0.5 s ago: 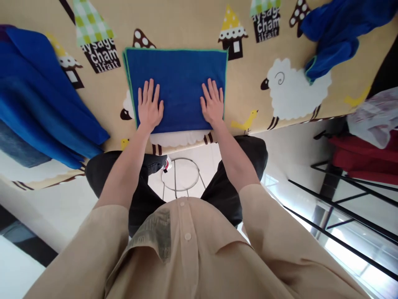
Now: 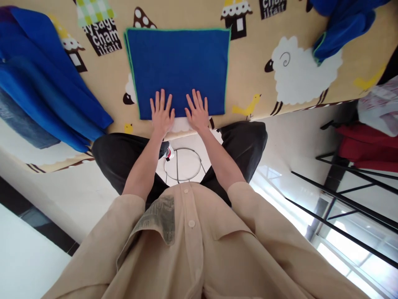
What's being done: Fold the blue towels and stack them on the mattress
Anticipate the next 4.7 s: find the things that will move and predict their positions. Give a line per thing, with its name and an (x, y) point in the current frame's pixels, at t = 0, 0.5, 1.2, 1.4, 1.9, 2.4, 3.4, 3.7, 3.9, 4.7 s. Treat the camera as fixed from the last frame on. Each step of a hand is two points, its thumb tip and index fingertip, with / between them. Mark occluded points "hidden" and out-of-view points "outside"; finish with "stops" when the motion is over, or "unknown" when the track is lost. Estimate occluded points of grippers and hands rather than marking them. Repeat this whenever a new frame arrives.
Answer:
blue towel with green trim: (179, 72) (179, 72) (179, 72) (179, 72) (177, 85) (178, 87) (181, 85) (179, 80) stops
left hand: (181, 110)/(177, 97) (149, 130)/(135, 120) (123, 167)/(103, 155) (122, 162)/(107, 150) (143, 115)/(139, 114) (138, 114)/(135, 115) (124, 42)/(125, 44) (123, 39)/(123, 36) (145, 60)/(142, 47) (153, 83)/(146, 63)
right hand: (183, 108)/(184, 95) (225, 116)/(227, 106) (270, 151)/(264, 144) (271, 149)/(264, 144) (272, 147)/(263, 143) (272, 146)/(266, 142) (273, 138)/(267, 136) (272, 137)/(267, 135) (268, 133)/(266, 129) (217, 42)/(227, 24)

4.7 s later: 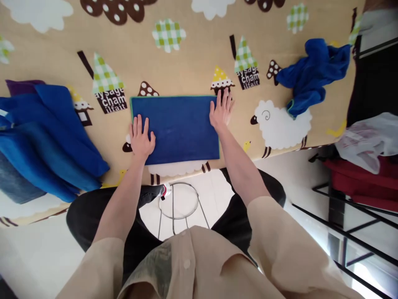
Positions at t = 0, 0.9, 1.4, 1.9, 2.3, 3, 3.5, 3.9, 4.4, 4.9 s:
blue towel with green trim: (177, 129) (177, 129) (180, 132) (179, 142) (180, 139) (180, 136) (178, 140) stops
left hand: (154, 133)/(148, 118) (142, 161)/(141, 163) (140, 164)/(137, 159) (142, 172)/(144, 167) (146, 169)/(144, 166) (144, 161)/(139, 162) (142, 158)/(138, 161) (142, 157)/(138, 161) (141, 156)/(139, 157) (147, 166)/(146, 157)
right hand: (210, 103)/(217, 91) (221, 151)/(221, 148) (215, 153)/(219, 149) (217, 166)/(216, 163) (218, 165)/(216, 159) (214, 152)/(217, 151) (215, 153)/(218, 154) (216, 151)/(218, 153) (216, 149)/(217, 151) (220, 151)/(221, 145)

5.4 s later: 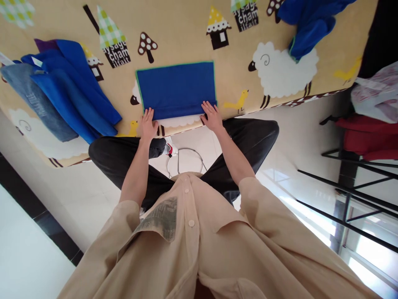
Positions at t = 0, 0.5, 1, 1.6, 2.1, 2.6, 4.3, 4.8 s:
left hand: (158, 123)/(155, 109) (151, 122)/(152, 110) (153, 122)/(154, 111) (144, 110)/(145, 111) (142, 109)/(142, 115) (143, 109)/(142, 114) (146, 111)/(143, 105) (138, 105)/(137, 106)
right hand: (202, 116)/(199, 104) (209, 112)/(204, 101) (209, 111)/(203, 103) (211, 101)/(210, 100) (210, 97)/(213, 101) (209, 97)/(213, 101) (211, 97)/(212, 99) (216, 91)/(214, 101)

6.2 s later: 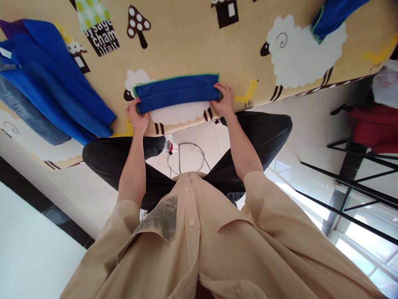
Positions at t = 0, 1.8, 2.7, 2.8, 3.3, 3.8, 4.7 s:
blue towel with green trim: (178, 92) (176, 88) (170, 90) (163, 87) (84, 60) (84, 76) (65, 84)
right hand: (207, 100)/(211, 86) (211, 80)/(215, 72) (203, 100)/(204, 95) (202, 104)/(201, 99) (137, 115)/(138, 108) (98, 127)/(101, 114) (95, 126)/(98, 113)

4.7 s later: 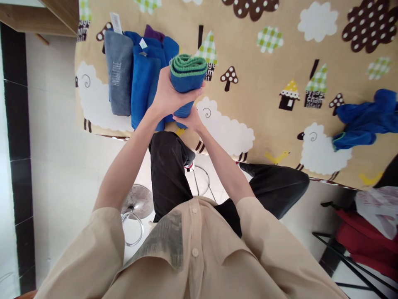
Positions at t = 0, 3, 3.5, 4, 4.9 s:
blue towel with green trim: (186, 83) (167, 75) stops
blue towel with green trim: (366, 125) outside outside (312, 285) (329, 297)
right hand: (169, 117)/(173, 109) outside (388, 248)/(353, 222) (286, 275)/(269, 259) (273, 254)/(266, 246)

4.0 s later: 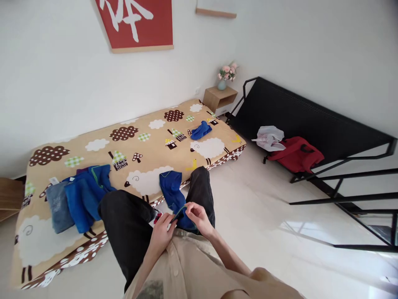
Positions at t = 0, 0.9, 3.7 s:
blue towel with green trim: (175, 198) (170, 187) (127, 188)
left hand: (176, 219)/(177, 218) (148, 208)/(149, 208) unknown
right hand: (186, 210)/(188, 214) (190, 209)/(192, 211) (198, 145)/(198, 144)

